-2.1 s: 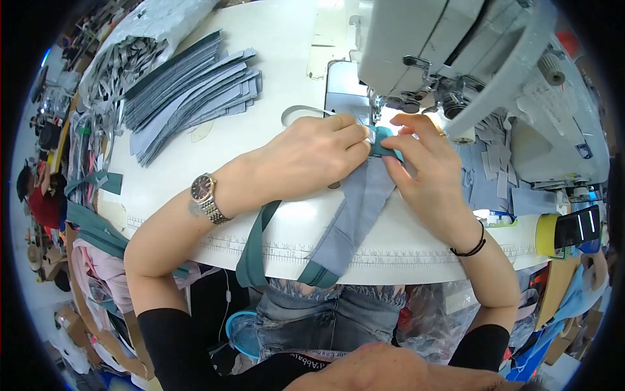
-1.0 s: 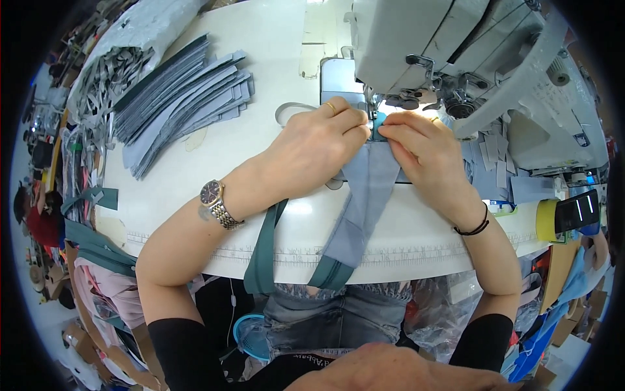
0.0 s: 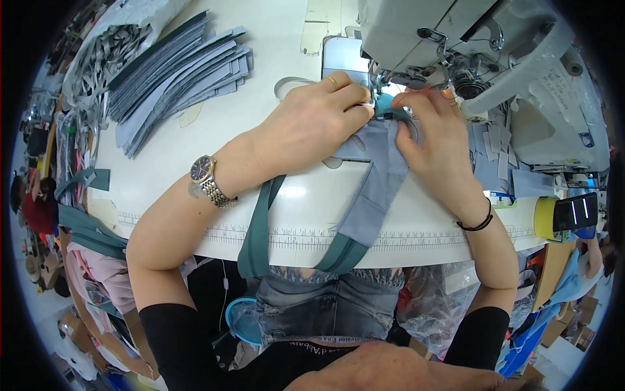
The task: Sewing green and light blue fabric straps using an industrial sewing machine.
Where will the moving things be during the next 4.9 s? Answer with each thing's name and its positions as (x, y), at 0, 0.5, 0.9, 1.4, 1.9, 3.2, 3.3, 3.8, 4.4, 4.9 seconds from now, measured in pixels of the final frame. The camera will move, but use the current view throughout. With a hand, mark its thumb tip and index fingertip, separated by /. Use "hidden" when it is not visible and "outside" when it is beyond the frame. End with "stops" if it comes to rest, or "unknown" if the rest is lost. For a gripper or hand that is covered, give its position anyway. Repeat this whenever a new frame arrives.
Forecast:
green zipper loop with light blue panel: (383, 171) (375, 179) (375, 177) (376, 175) (373, 175) (377, 155) (377, 154) (379, 153) (384, 173) (362, 236)
left hand: (349, 121)/(369, 108) (349, 124)/(369, 108) (346, 126)/(370, 111) (350, 121)/(368, 109) (348, 122)/(367, 111) (338, 96)/(358, 84) (340, 96)/(361, 84) (339, 99)/(358, 88) (268, 136)/(287, 108) (325, 114)/(315, 93)
right hand: (403, 123)/(401, 104) (391, 154)/(372, 141) (389, 135)/(389, 111) (388, 137)/(389, 117) (387, 139)/(388, 119) (389, 111)/(388, 95) (390, 111)/(387, 96) (391, 112)/(392, 101) (376, 149)/(369, 114) (342, 273)/(322, 217)

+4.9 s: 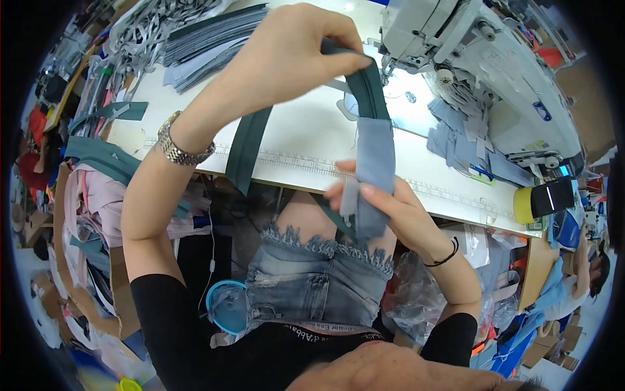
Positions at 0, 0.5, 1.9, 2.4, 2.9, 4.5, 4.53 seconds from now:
green zipper loop with light blue panel: (375, 161) (402, 191) (352, 139) (368, 116) (368, 101) (372, 96) (372, 96)
left hand: (363, 68)/(355, 61) (387, 109)/(419, 89) (369, 78)/(359, 64) (360, 106)/(373, 82) (365, 85)/(362, 72) (362, 109)/(376, 96) (363, 107)/(376, 94)
right hand: (358, 188)/(338, 163) (471, 112)/(402, 110) (374, 173)/(370, 150) (384, 136)/(381, 119) (385, 127)/(381, 99) (374, 176)/(368, 144) (373, 175)/(368, 143)

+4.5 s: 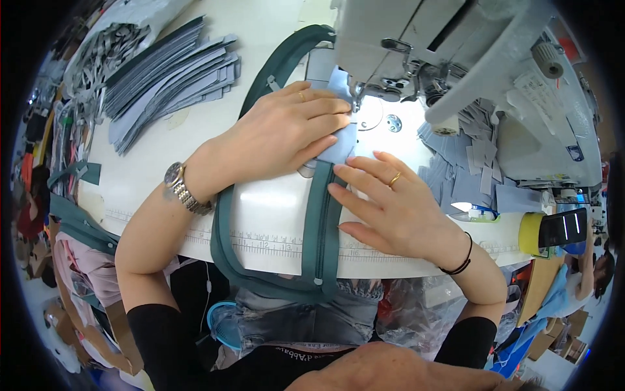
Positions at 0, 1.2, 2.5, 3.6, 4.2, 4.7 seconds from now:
green zipper loop with light blue panel: (341, 122) (338, 85) (245, 287) (334, 206) (345, 181) (337, 174)
left hand: (330, 139)/(346, 119) (327, 110)/(337, 89) (309, 239)/(349, 205) (327, 178)/(340, 143) (335, 143)/(343, 106) (334, 152)/(345, 121)
right hand: (347, 226)/(337, 190) (349, 206)/(340, 150) (285, 289)/(259, 269) (359, 201)/(362, 192) (365, 158)/(362, 140) (373, 159)/(360, 127)

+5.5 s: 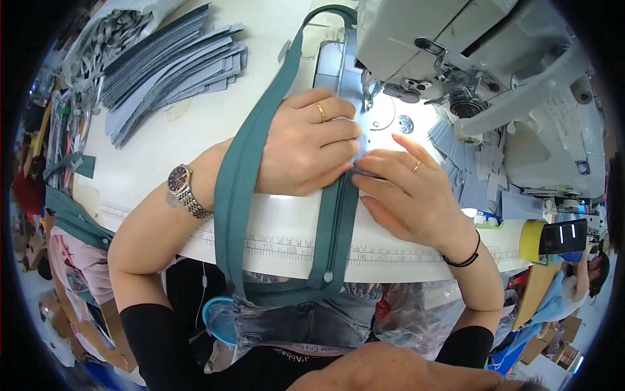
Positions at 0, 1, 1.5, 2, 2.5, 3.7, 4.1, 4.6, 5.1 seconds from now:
green zipper loop with light blue panel: (350, 103) (338, 65) (328, 61) (317, 83) (301, 90) hidden hidden hidden hidden
long light blue fabric strip: hidden hidden hidden hidden hidden (520, 201) (526, 206) (417, 209) (308, 154)
left hand: (340, 157)/(350, 140) (337, 124)/(344, 89) (307, 96)/(314, 87) (285, 32)/(298, 20) (292, 1)/outside (437, 213)/(453, 210) (503, 198)/(506, 190) (342, 222)/(362, 216) (204, 197)/(220, 180)
right hand: (370, 197)/(359, 171) (362, 181)/(361, 131) (362, 176)/(360, 132) (355, 180)/(346, 140) (351, 177)/(337, 145) (503, 211)/(509, 212) (501, 206)/(512, 207) (503, 208)/(512, 194) (424, 195)/(426, 179)

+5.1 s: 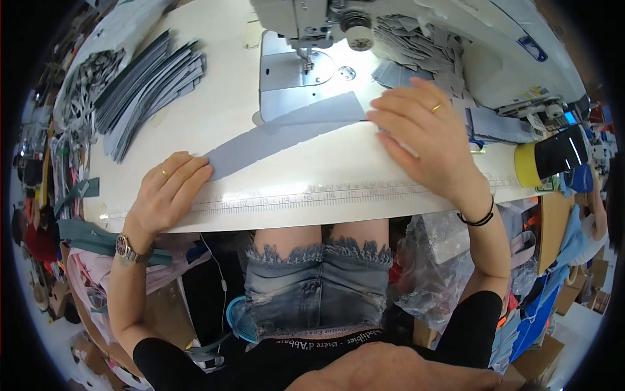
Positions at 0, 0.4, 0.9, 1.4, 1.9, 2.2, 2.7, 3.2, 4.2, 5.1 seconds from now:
long light blue fabric strip: (281, 132) (268, 128) (212, 134) (212, 134) (212, 134) (205, 113) (216, 110) (210, 115) (234, 106) (233, 105)
small light blue fabric piece: hidden hidden (398, 75) (394, 76) (345, 89) (310, 87) (315, 92) (309, 91) (303, 83) (303, 94)
green zipper strap: hidden hidden hidden hidden hidden hidden hidden hidden (104, 251) (160, 223)
left hand: (193, 184)/(202, 165) (188, 164)/(192, 147) (365, 95)/(379, 82) (371, 89)/(373, 80) (324, 95)/(326, 91) (285, 96)/(285, 95) (289, 106)/(305, 91) (293, 103)/(305, 91) (313, 147)/(310, 136) (249, 245)/(245, 213)
right hand: (386, 133)/(378, 114) (341, 167)/(333, 135) (400, 104)/(405, 81) (400, 103)/(405, 81) (392, 114)/(394, 85) (318, 143)/(314, 103) (329, 122)/(320, 99) (326, 122)/(317, 101) (345, 108)/(330, 89) (340, 107)/(327, 89)

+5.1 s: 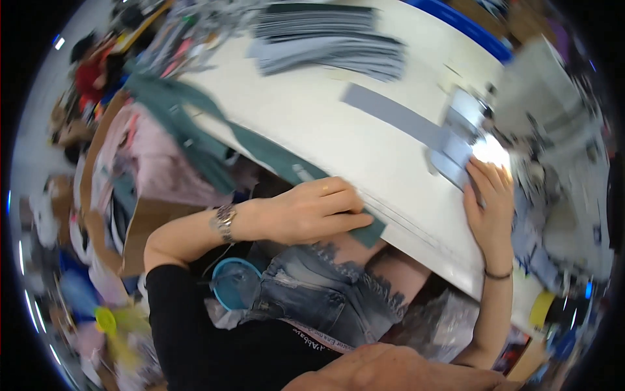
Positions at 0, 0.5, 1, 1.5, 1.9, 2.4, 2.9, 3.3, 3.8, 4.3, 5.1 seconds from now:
long light blue fabric strip: (402, 119) (369, 93) (370, 91) hidden hidden hidden hidden hidden hidden hidden hidden
small light blue fabric piece: (454, 156) (450, 173) (449, 171) hidden hidden hidden hidden hidden hidden hidden hidden
green zipper strap: (273, 156) (369, 102) (374, 100) (348, 90) (358, 96) (338, 82) (355, 83) (354, 83) (362, 76) (373, 77) (349, 65)
light blue fabric strip: hidden hidden hidden hidden (382, 38) (389, 121) (388, 115) (389, 114) (394, 105) (398, 101) (403, 91)
left hand: (341, 236)/(367, 211) (440, 153)/(461, 153) (439, 151)/(462, 149) (442, 142)/(453, 137) (367, 36)/(365, 34) (440, 167)/(452, 161) (440, 160)/(462, 159) (443, 161)/(463, 158) (440, 155)/(450, 152) (450, 153)/(459, 150) (462, 141)/(473, 134)
right hand: (471, 186)/(472, 168) (458, 191)/(464, 180) (458, 193)/(466, 178) (468, 195)/(472, 172) (468, 194)/(473, 171) (466, 196)/(471, 178) (465, 195)/(471, 177) (466, 194)/(473, 176) (462, 193)/(470, 169) (464, 191)/(475, 165) (465, 183)/(475, 154)

